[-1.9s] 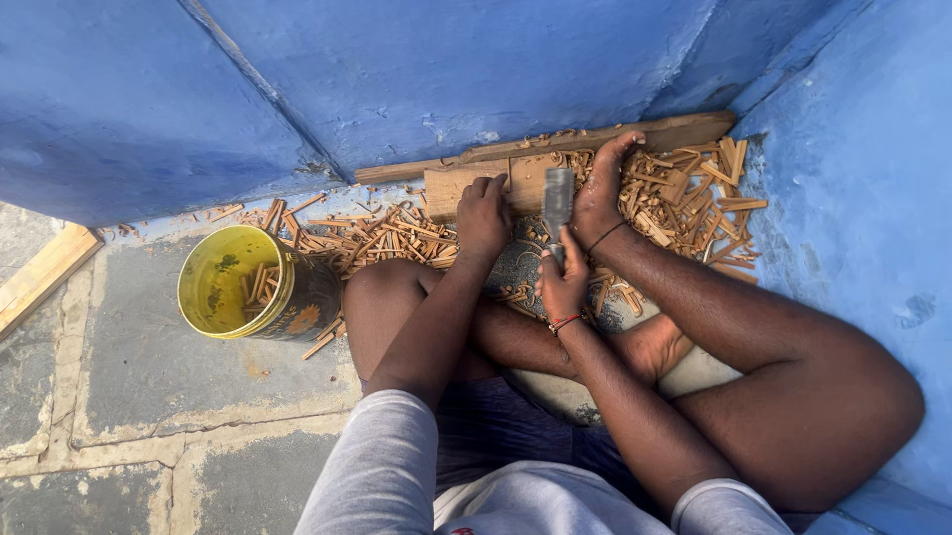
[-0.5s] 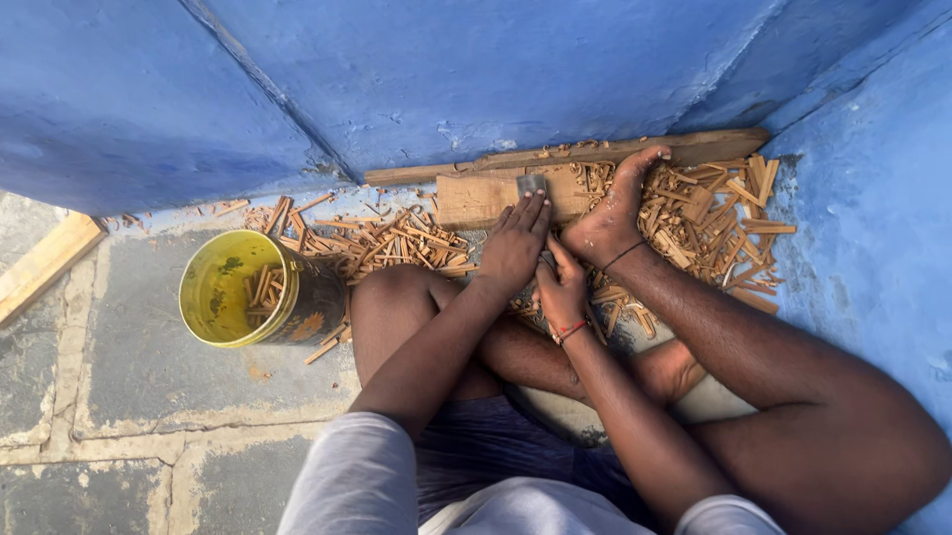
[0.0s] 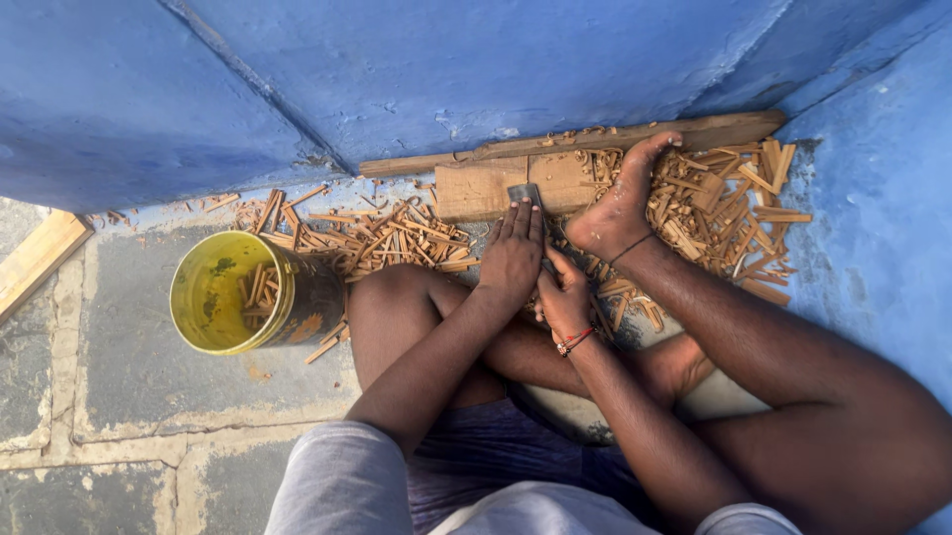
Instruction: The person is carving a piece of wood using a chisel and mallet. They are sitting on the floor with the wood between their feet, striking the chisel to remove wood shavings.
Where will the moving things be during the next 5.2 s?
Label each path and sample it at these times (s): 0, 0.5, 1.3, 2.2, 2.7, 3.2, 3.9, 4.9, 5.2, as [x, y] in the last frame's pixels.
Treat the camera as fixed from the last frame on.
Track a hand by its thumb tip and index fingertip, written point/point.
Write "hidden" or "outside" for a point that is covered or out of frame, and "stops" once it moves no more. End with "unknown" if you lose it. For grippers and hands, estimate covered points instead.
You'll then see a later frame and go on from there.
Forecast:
wide steel chisel: [530, 226] [530, 216] [522, 240] [535, 233] [549, 234] stops
left hand: [534, 242]/[531, 205] [531, 241]/[532, 198] [527, 261]/[530, 218] [538, 252]/[546, 207] [495, 193]/[504, 180] [503, 192]/[502, 189] [505, 194]/[501, 195] [515, 212]/[516, 209] [514, 207]/[516, 205]
right hand: [537, 274]/[538, 243] [533, 265]/[539, 230] [534, 290]/[536, 260] [542, 262]/[539, 244] [548, 274]/[554, 249] stops

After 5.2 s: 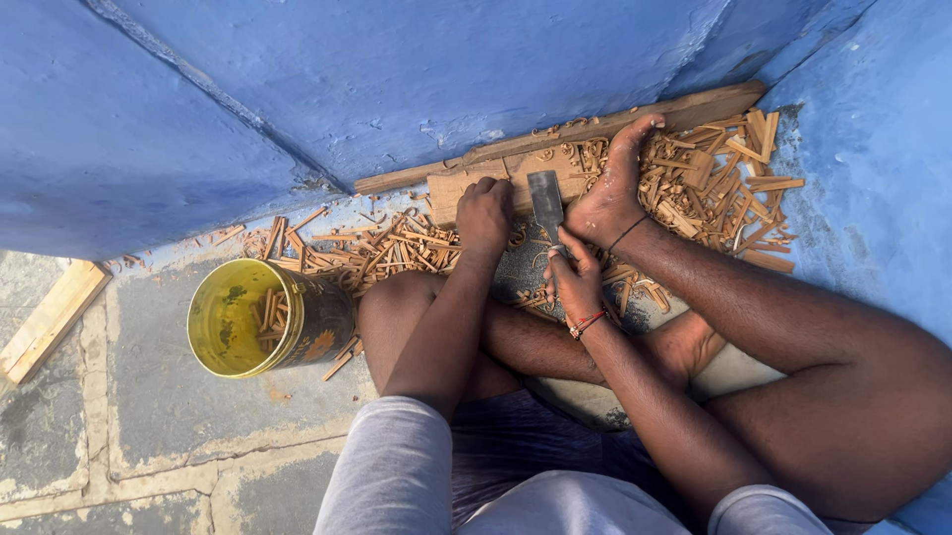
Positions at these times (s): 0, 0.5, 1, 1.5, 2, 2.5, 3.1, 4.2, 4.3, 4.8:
wide steel chisel: [549, 214] [523, 233] [543, 222] [543, 224] [542, 225] [543, 224] [526, 227] [527, 210] [523, 213] [536, 223]
left hand: [507, 192]/[508, 191] [558, 228]/[550, 233] [500, 201]/[501, 197] [502, 200]/[507, 192] [505, 196]/[505, 195] [517, 198]/[516, 193] [561, 218]/[549, 231] [557, 190]/[545, 209] [552, 191]/[543, 210] [572, 200]/[567, 214]
right hand: [550, 255]/[556, 229] [527, 277]/[529, 264] [539, 267]/[550, 237] [540, 267]/[551, 238] [540, 268]/[550, 239] [539, 267]/[549, 238] [525, 273]/[529, 269] [523, 255]/[526, 249] [526, 256]/[531, 253] [536, 268]/[539, 259]

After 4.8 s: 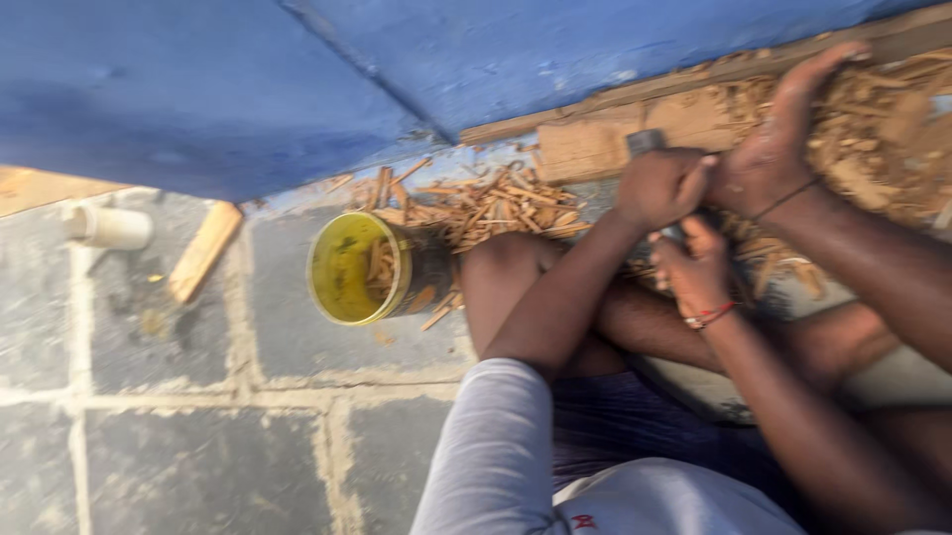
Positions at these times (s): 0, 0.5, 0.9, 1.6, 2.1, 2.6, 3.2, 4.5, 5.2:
wide steel chisel: [659, 187] [654, 177] [661, 170] [687, 168] stops
small thin wooden stick: [646, 117] [646, 117] hidden hidden [611, 177] [620, 181] [623, 172] hidden hidden
left hand: [713, 161]/[702, 177] [708, 150]/[696, 167] [710, 144]/[695, 161] [628, 149]/[627, 142] [609, 182]/[615, 176] [612, 178]/[619, 158] [618, 178]/[621, 149] [324, 280]/[325, 272] [564, 195]/[565, 198]
right hand: [653, 240]/[658, 230] [649, 228]/[649, 220] [652, 217]/[652, 214] [666, 223]/[691, 186] [665, 220]/[691, 187] [665, 217]/[691, 184] [664, 218]/[686, 186] [660, 213]/[677, 188] [664, 215]/[674, 193]

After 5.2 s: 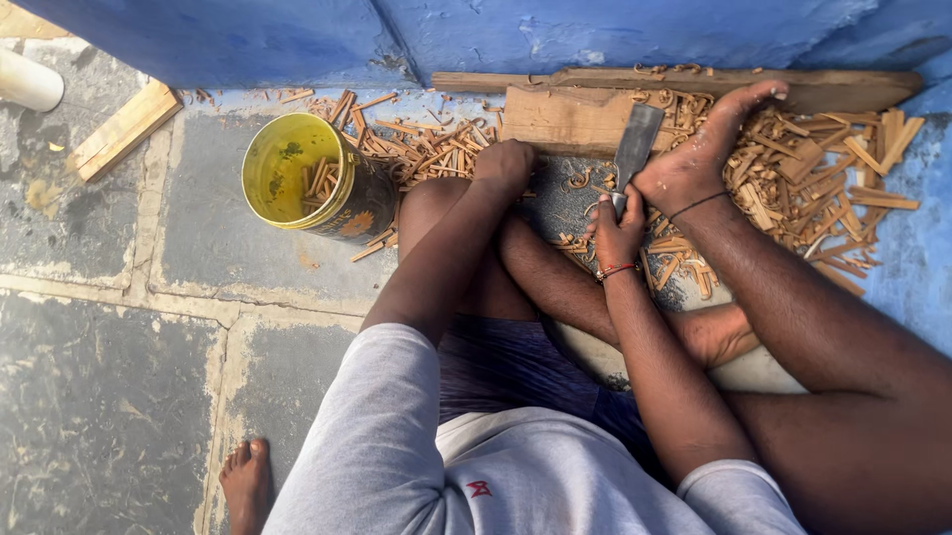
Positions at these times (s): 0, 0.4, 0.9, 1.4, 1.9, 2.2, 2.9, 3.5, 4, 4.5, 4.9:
wide steel chisel: [631, 153] [626, 152] [628, 152] [625, 155] [626, 153] [621, 157] [625, 170] [607, 177] [597, 168] [608, 154] [607, 154]
small thin wooden stick: hidden hidden [534, 150] [586, 104] [606, 102] stops
left hand: [522, 160]/[522, 164] [530, 165]/[535, 164] [520, 132]/[527, 134] [572, 109]/[572, 100] [585, 128]/[593, 122] [594, 130]/[597, 125] [624, 166]/[630, 162] [648, 184]/[631, 191] [637, 170]/[631, 178] [647, 157]/[644, 161] [653, 142]/[638, 155]
right hand: [602, 196]/[614, 180] [598, 193]/[610, 179] [599, 192]/[609, 180] [595, 197]/[607, 183] [595, 195]/[607, 181] [591, 198]/[606, 181] [602, 225]/[629, 189] [593, 229]/[591, 226] [582, 219]/[584, 217] [588, 203]/[593, 204] [591, 193]/[592, 192]

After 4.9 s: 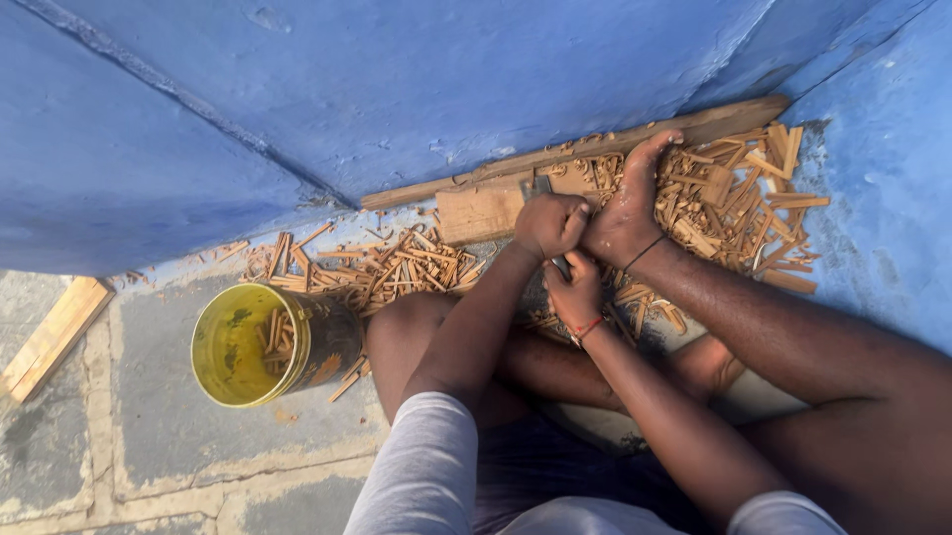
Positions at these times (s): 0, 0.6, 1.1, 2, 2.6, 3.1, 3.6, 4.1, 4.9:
wide steel chisel: [549, 224] [581, 211] [572, 221] [575, 213] [573, 222] [539, 242] [538, 234] [539, 234] [538, 224]
left hand: [589, 207]/[578, 218] [517, 201]/[517, 185] [527, 213]/[524, 200] [514, 189]/[521, 177] [525, 205]/[518, 189] [576, 243]/[566, 248] [579, 230]/[564, 239] [578, 229]/[568, 239] [573, 213]/[577, 218]
right hand: [545, 263]/[546, 262] [565, 259]/[584, 227] [559, 265]/[577, 233] [564, 261]/[580, 233] [561, 267]/[576, 237] [537, 290]/[541, 282] [539, 284]/[542, 281] [539, 285]/[539, 276] [540, 271]/[539, 264]

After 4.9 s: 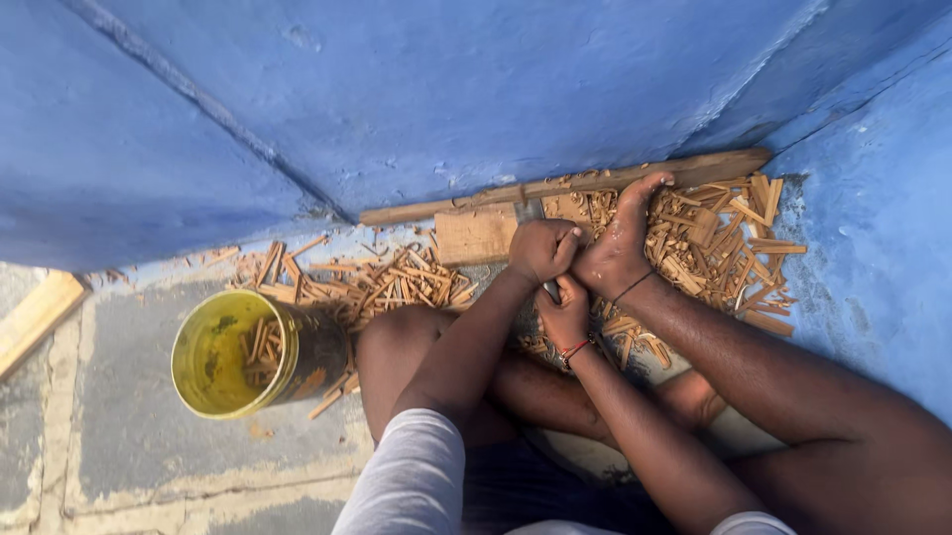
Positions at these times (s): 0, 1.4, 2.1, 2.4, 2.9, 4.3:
wide steel chisel: [540, 244] [583, 239] [582, 240] [583, 240] [568, 243] [557, 243]
small thin wooden stick: [524, 196] [568, 235] [555, 240] [539, 221] [540, 201] [516, 195]
left hand: [577, 234]/[579, 240] [552, 236]/[561, 230] [551, 235]/[559, 234] [535, 219]/[544, 215] [526, 200]/[540, 202] [518, 200]/[520, 185]
right hand: [539, 290]/[538, 283] [566, 282]/[587, 254] [565, 282]/[587, 255] [564, 284]/[588, 256] [560, 290]/[579, 263] [556, 296]/[564, 260]

